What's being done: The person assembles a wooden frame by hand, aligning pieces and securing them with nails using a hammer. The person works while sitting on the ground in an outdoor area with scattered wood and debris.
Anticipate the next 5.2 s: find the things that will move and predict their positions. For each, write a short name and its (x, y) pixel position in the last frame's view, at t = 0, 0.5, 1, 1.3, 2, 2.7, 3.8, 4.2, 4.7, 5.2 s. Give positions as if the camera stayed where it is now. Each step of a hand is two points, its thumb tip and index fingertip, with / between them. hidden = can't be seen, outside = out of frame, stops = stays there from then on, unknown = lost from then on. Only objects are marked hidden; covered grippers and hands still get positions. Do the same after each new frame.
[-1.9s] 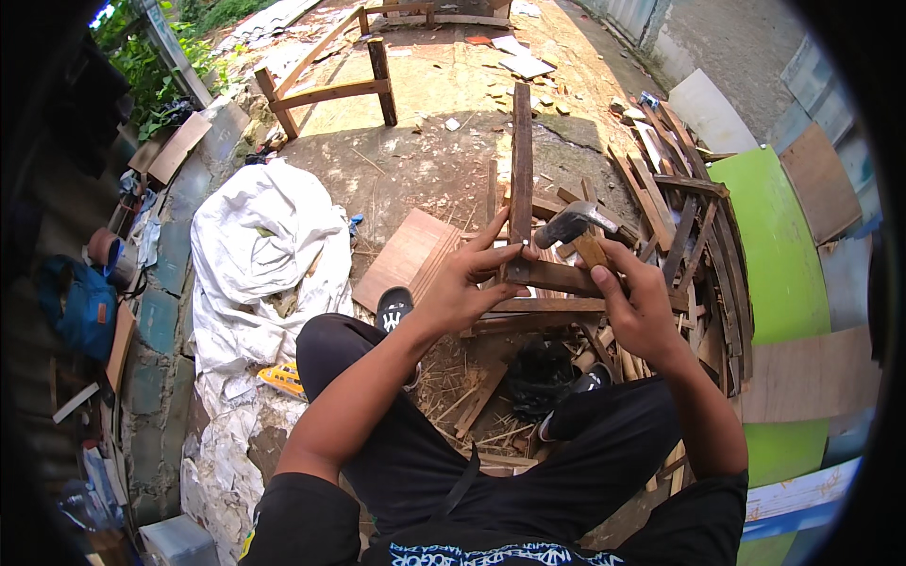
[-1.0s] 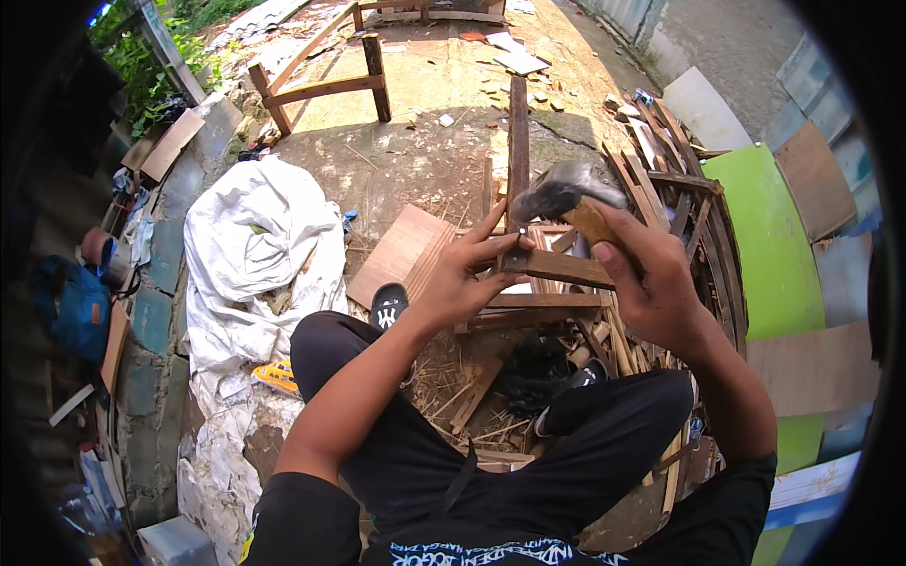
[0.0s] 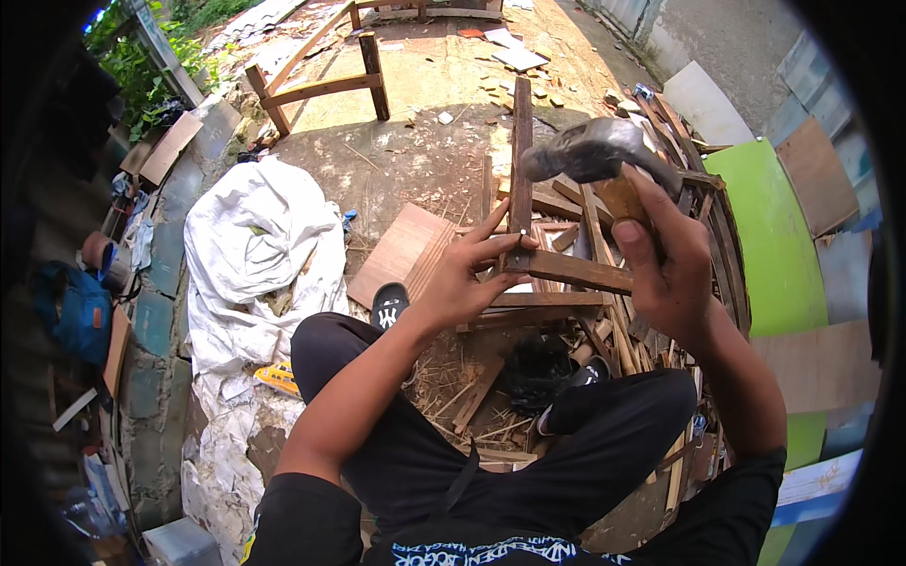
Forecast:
claw hammer with wooden handle: (620, 192) (586, 220) (572, 233) (582, 232) (614, 208) (650, 198) (615, 268) (617, 269) (620, 268) (595, 309)
left hand: (518, 280)/(532, 244) (524, 285)/(532, 245) (523, 285)/(531, 247) (522, 287)/(533, 247) (521, 284)/(532, 246) (518, 285)/(534, 246) (481, 225)/(478, 197) (520, 192)/(527, 204) stops
right hand: (608, 233)/(597, 187) (606, 244)/(599, 204) (604, 254)/(597, 212) (607, 254)/(599, 215) (618, 242)/(617, 195) (625, 237)/(621, 192) (607, 289)/(609, 257) (610, 286)/(615, 252) (611, 285)/(617, 253) (584, 327)/(584, 296)

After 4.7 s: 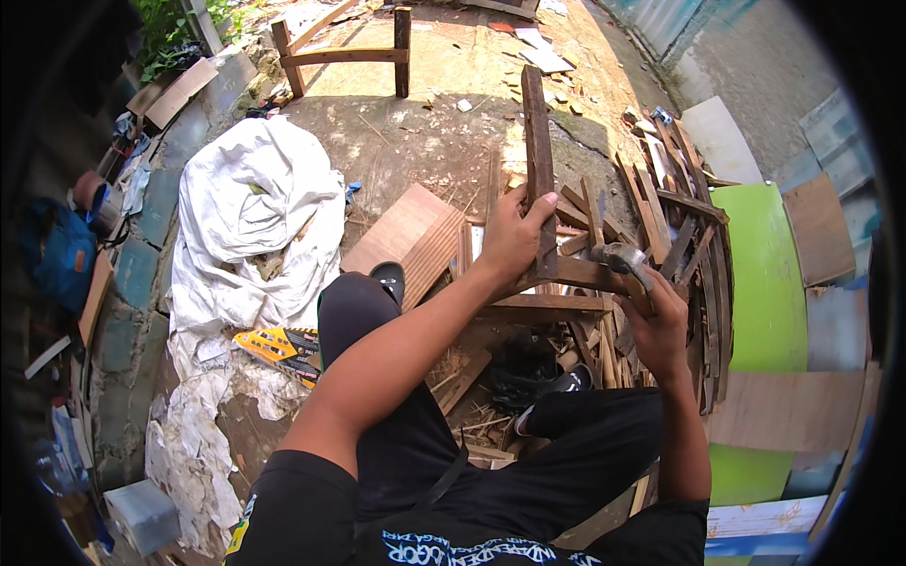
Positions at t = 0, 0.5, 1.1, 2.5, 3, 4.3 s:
claw hammer with wooden handle: (636, 283) (611, 319) (593, 323) (630, 237) (692, 224) (618, 208)
right hand: (624, 298)/(636, 268) (598, 335)/(603, 305) (578, 327)/(593, 295) (648, 261)/(642, 218) (661, 260)/(665, 218) (627, 208)/(609, 217)

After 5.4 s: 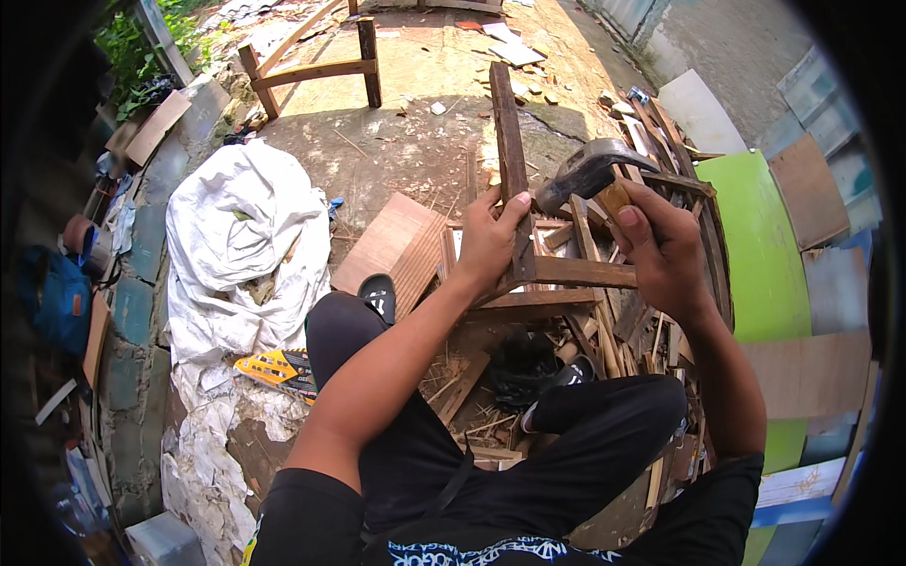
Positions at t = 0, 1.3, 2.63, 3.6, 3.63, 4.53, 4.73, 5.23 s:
claw hammer with wooden handle: (613, 195) (615, 177) (590, 198) (616, 194) (630, 179) (607, 199) (587, 221) (680, 184)
right hand: (614, 219)/(604, 191) (624, 195)/(616, 163) (602, 209)/(590, 181) (618, 212)/(610, 179) (628, 200)/(621, 166) (615, 214)/(608, 179) (597, 240)/(587, 208) (674, 194)/(662, 173)

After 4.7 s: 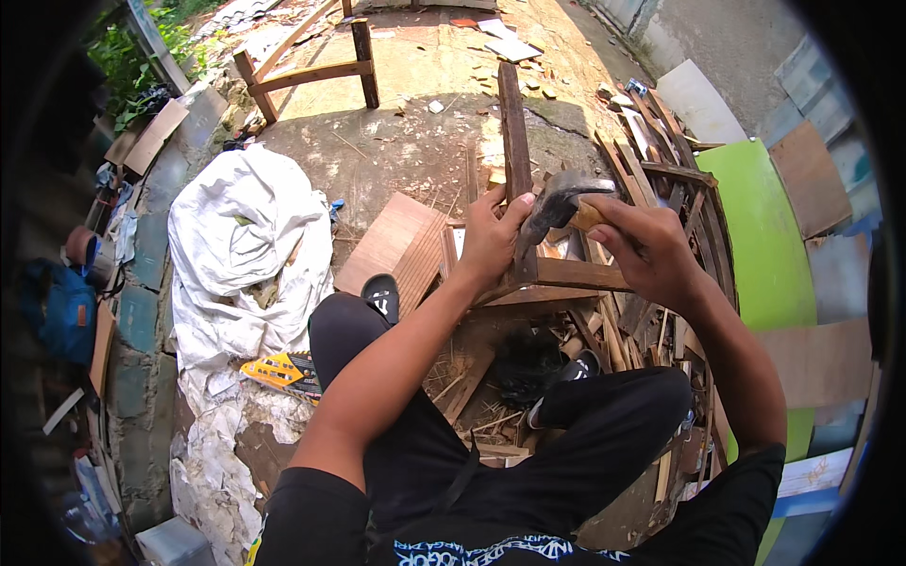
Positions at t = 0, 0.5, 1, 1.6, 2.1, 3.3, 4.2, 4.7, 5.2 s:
claw hammer with wooden handle: (586, 214) (680, 173) (680, 314) (660, 266) (583, 185) (564, 196) (627, 283) (621, 281) (620, 265)
left hand: (529, 193)/(536, 197) (525, 190)/(531, 192) (515, 191)/(521, 182) (522, 192)/(527, 200) (530, 190)/(535, 192) (527, 188)/(533, 191) stops
right hand: (597, 233)/(586, 200) (674, 183)/(661, 162) (681, 293)/(667, 289) (649, 262)/(642, 248) (569, 179)/(575, 201) (554, 188)/(579, 225) (603, 289)/(605, 255) (599, 280)/(599, 279) (610, 300)/(605, 258)

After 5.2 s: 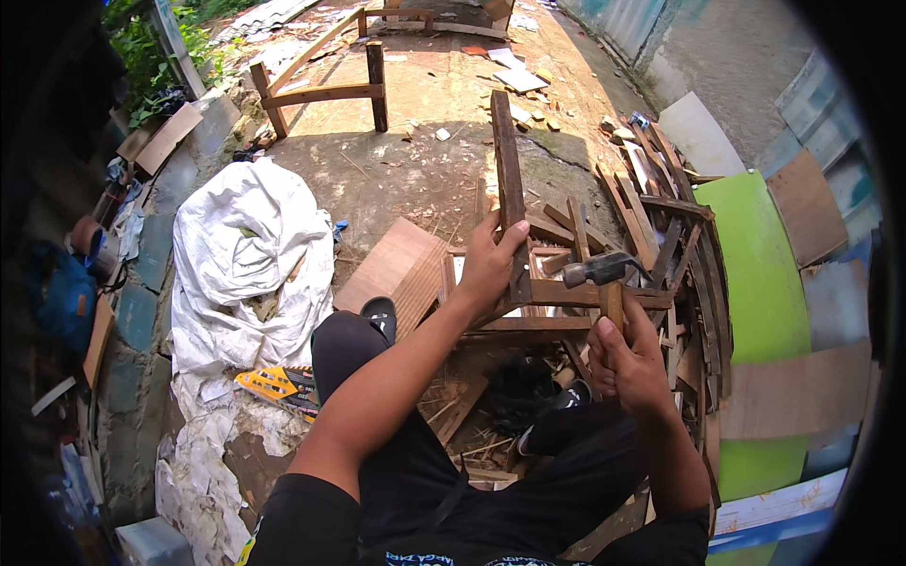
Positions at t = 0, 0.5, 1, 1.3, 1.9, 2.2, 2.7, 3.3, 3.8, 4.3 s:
claw hammer with wooden handle: (612, 299) (587, 279) (635, 249) (595, 259) (586, 277) (590, 261) (599, 265) (597, 263) (595, 258) (619, 248)
right hand: (601, 332)/(598, 292) (610, 327)/(593, 254) (631, 310)/(627, 228) (621, 310)/(599, 239) (619, 310)/(589, 246) (620, 306)/(589, 242) (629, 304)/(603, 238) (622, 305)/(597, 241) (630, 292)/(608, 224) (634, 297)/(615, 226)

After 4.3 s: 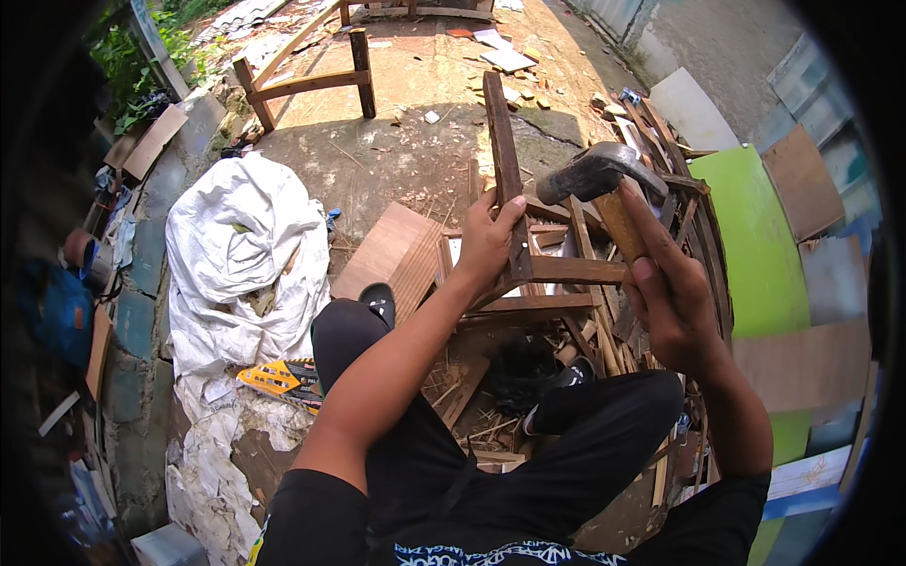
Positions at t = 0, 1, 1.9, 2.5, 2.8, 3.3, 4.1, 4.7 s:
claw hammer with wooden handle: (619, 221) (652, 192) (588, 254) (702, 209) (616, 219) (583, 255) (598, 243) (585, 265)
right hand: (636, 270)/(614, 198) (661, 237)/(654, 168) (620, 278)/(591, 222) (667, 255)/(678, 180) (631, 275)/(608, 203) (612, 286)/(589, 226) (624, 273)/(601, 211) (607, 299)/(586, 241)

